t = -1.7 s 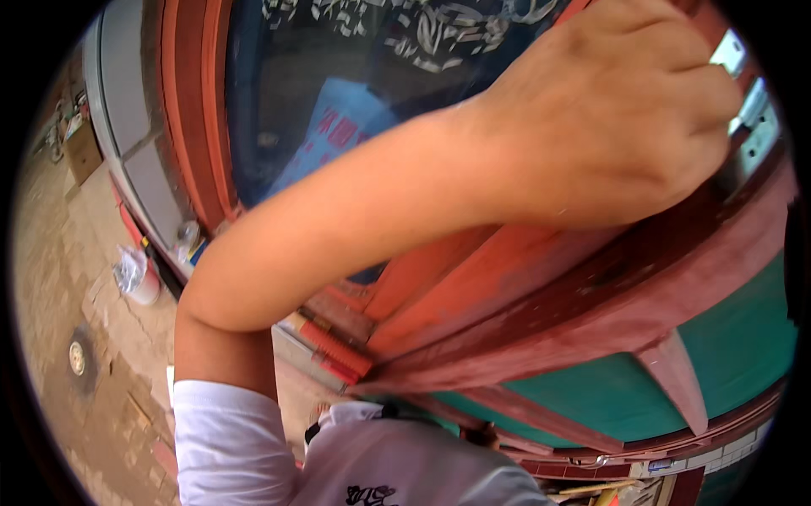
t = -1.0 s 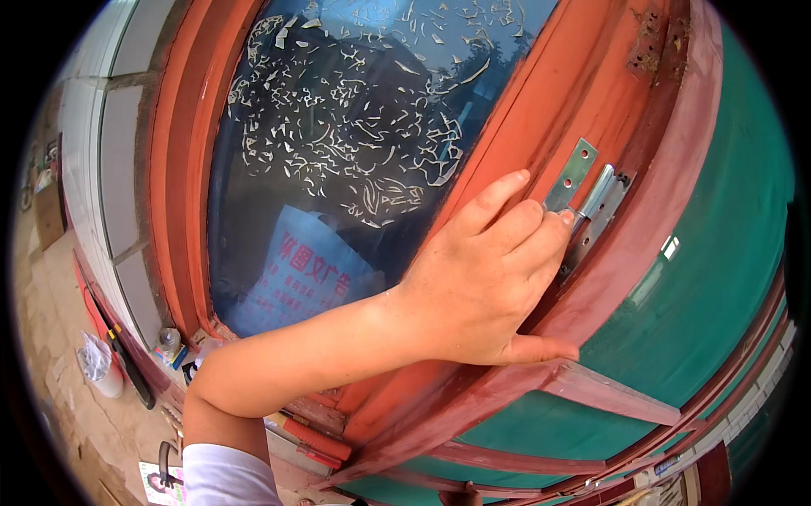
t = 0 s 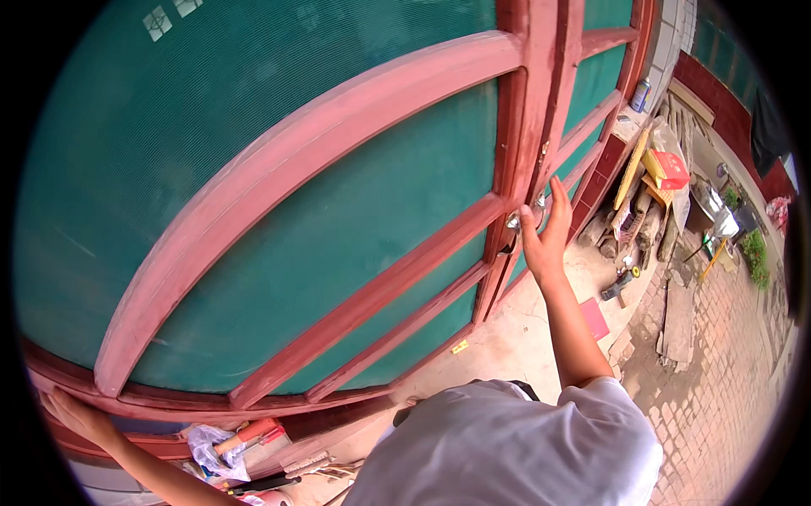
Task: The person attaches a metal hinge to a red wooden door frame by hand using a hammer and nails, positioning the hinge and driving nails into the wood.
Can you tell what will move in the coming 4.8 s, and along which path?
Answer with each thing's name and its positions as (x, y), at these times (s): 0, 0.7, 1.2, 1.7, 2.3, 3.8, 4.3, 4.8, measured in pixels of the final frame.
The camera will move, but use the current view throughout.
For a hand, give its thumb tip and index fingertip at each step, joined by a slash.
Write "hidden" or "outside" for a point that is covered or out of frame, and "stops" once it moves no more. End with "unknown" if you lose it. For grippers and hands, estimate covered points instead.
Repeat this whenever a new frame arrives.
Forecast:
red-framed green screen door: (285, 158) (309, 108) (370, 82) (404, 152) (252, 111) (256, 193) (116, 365) (118, 359)
right hand: (523, 209)/(552, 181) (498, 256)/(545, 217) (491, 257)/(538, 211) (503, 255)/(537, 224) (499, 255)/(499, 248) (506, 246)/(510, 244) (249, 422)/(242, 412) unknown

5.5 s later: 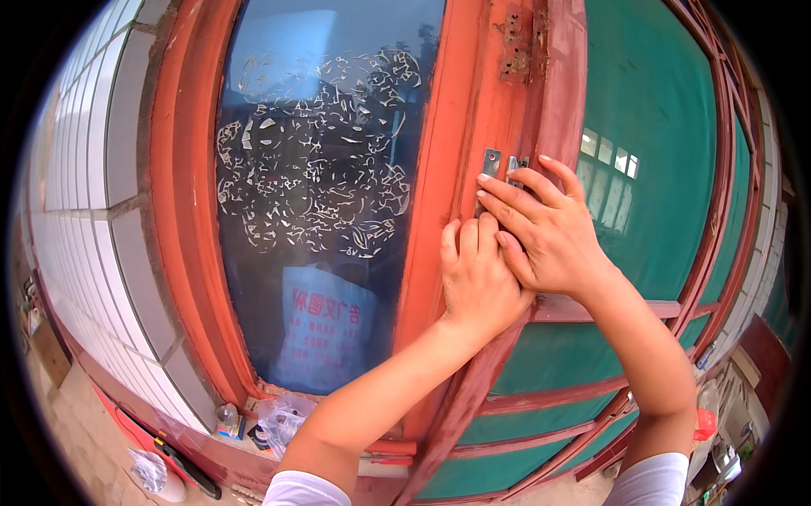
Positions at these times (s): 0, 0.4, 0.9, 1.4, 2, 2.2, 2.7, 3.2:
silver metal hinge: (502, 181) (503, 182) (504, 185) (500, 192) (496, 194) (495, 194) stops
small dark nail: hidden hidden hidden hidden (462, 184) (488, 159) stops
left hand: (529, 255)/(509, 222) (525, 253)/(507, 223) (513, 263)/(496, 227) (409, 264)/(419, 245) (455, 193)/(453, 183) (483, 174)/(479, 161) (486, 166)/(484, 155) (488, 165)/(487, 157)

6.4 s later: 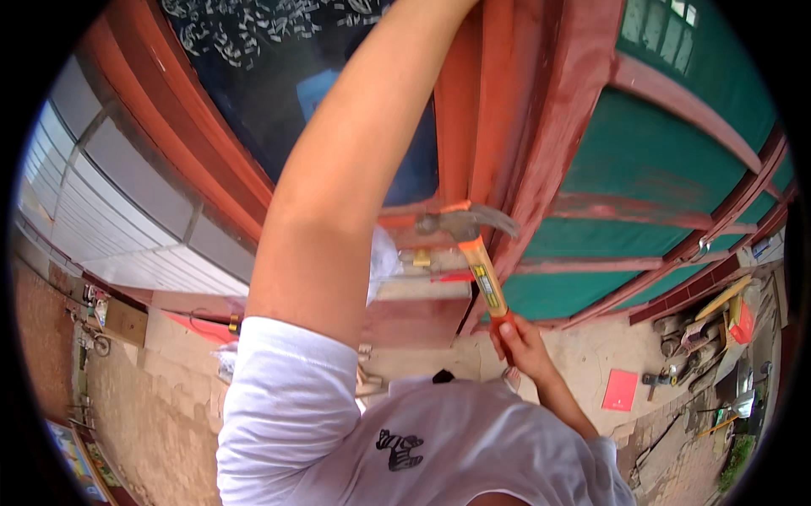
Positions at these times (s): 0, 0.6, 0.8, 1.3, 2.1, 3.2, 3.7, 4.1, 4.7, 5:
claw hammer with wooden handle and orange grip: (483, 276) (616, 23) (609, 4) (606, 1) (629, 6) outside (635, 12) outside (631, 5) (625, 7)
right hand: (500, 321)/(490, 326) (583, 142)/(589, 139) (589, 107)/(592, 114) (581, 99)/(587, 107) (594, 110)/(596, 117) (581, 98)/(590, 103) (595, 100)/(595, 110) (587, 86)/(576, 89) stops

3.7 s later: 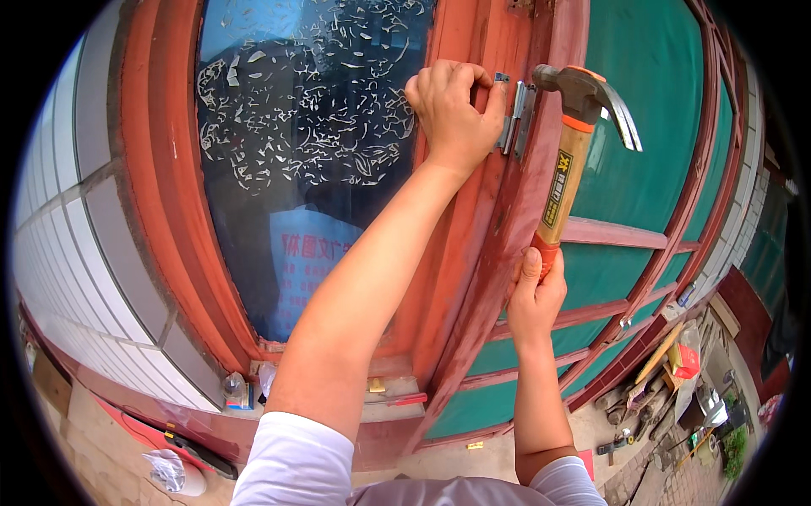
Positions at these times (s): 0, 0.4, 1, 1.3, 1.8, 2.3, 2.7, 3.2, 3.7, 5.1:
silver metal hinge: (516, 116) (509, 113) (505, 113) (505, 116) (498, 124) (504, 121) (511, 122) (514, 116) (513, 116) (507, 120)
claw hammer with wooden handle and orange grip: (564, 180) (553, 169) (555, 169) (551, 170) (541, 171) (557, 193) (579, 198) (602, 205) (605, 210) (634, 210)
small dark nail: (502, 78) (501, 78) (499, 77) (498, 77) (499, 71) (499, 62) (502, 64) (502, 62) (513, 56) hidden
left hand: (500, 85)/(485, 82) (492, 93)/(480, 82) (488, 94)/(478, 73) (495, 82)/(489, 77) (497, 77)/(493, 68) (494, 70)/(492, 56) (499, 70)/(493, 57) (501, 69)/(497, 57) (504, 63)/(505, 52) (496, 65)/(495, 36)
right hand: (526, 245)/(524, 250) (521, 237)/(512, 236) (522, 232)/(511, 231) (519, 232)/(511, 234) (510, 236)/(506, 240) (493, 245)/(490, 242) (468, 218)/(468, 188) (484, 206)/(479, 187) (485, 205)/(478, 182) (521, 199)/(516, 177)

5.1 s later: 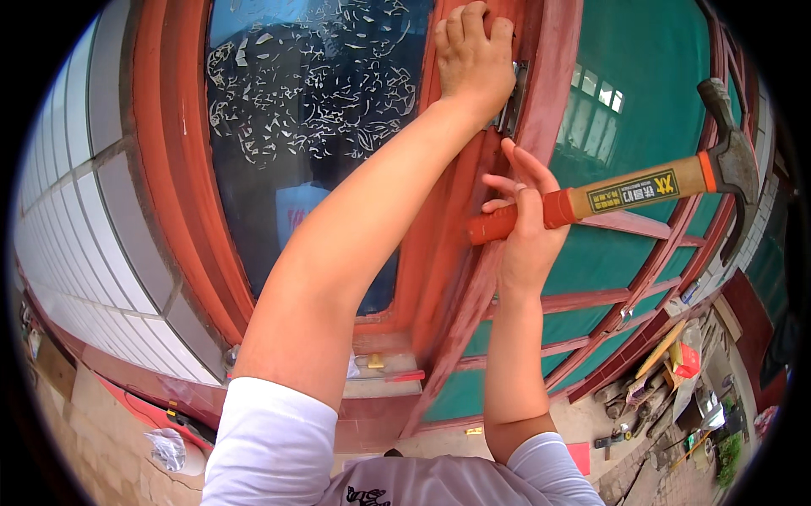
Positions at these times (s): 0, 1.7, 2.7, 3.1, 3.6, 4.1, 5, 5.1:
claw hammer with wooden handle and orange grip: (634, 190) (587, 288) (479, 239) (466, 228) (481, 225) (479, 226) (474, 227) (481, 228)
small dark nail: hidden hidden (509, 33) (506, 28) (501, 49) (495, 73) (493, 55) (496, 56)
left hand: (501, 48)/(499, 19) (500, 13)/outside (500, 35)/(499, 16) (498, 34)/(493, 17) (425, 65)/(423, 57) (485, 81)/(484, 74) (488, 63)/(480, 57) (491, 65)/(485, 59)
right hand: (520, 175)/(516, 153) (574, 323)/(552, 331) (461, 303)/(452, 283) (448, 295)/(452, 274) (465, 292)/(455, 275) (466, 294)/(457, 278) (467, 294)/(454, 277) (476, 294)/(460, 279)

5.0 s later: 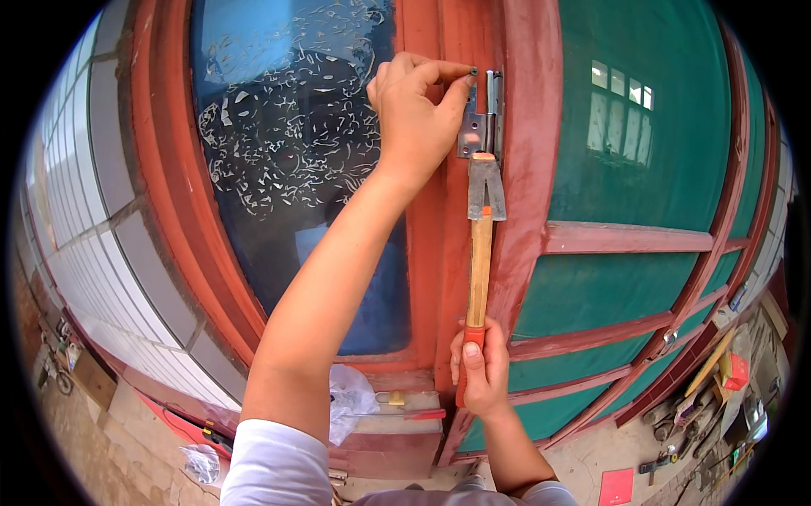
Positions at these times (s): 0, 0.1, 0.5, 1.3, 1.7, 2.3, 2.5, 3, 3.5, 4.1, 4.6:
claw hammer with wooden handle and orange grip: (479, 268) (487, 269) (516, 284) (541, 187) (522, 178) (525, 177) (549, 184) (540, 186) (535, 188) stops
left hand: (470, 83)/(460, 77) (474, 84)/(466, 78) (477, 85)/(471, 80) (480, 83)/(477, 76) (476, 83)/(472, 77) (480, 82)/(476, 73) (485, 81)/(481, 73) (479, 86)/(475, 75) (472, 139)/(484, 107) (473, 150)/(480, 113) (480, 147)/(490, 110)
right hand: (469, 343)/(461, 322) (479, 342)/(467, 323) (483, 369)/(471, 337) (512, 267)/(503, 249) (507, 256)/(495, 247) (515, 256)/(506, 246) (515, 264)/(506, 255) (515, 265)/(502, 260) (512, 267)/(506, 253) (489, 272)/(484, 261) (500, 265)/(499, 255)

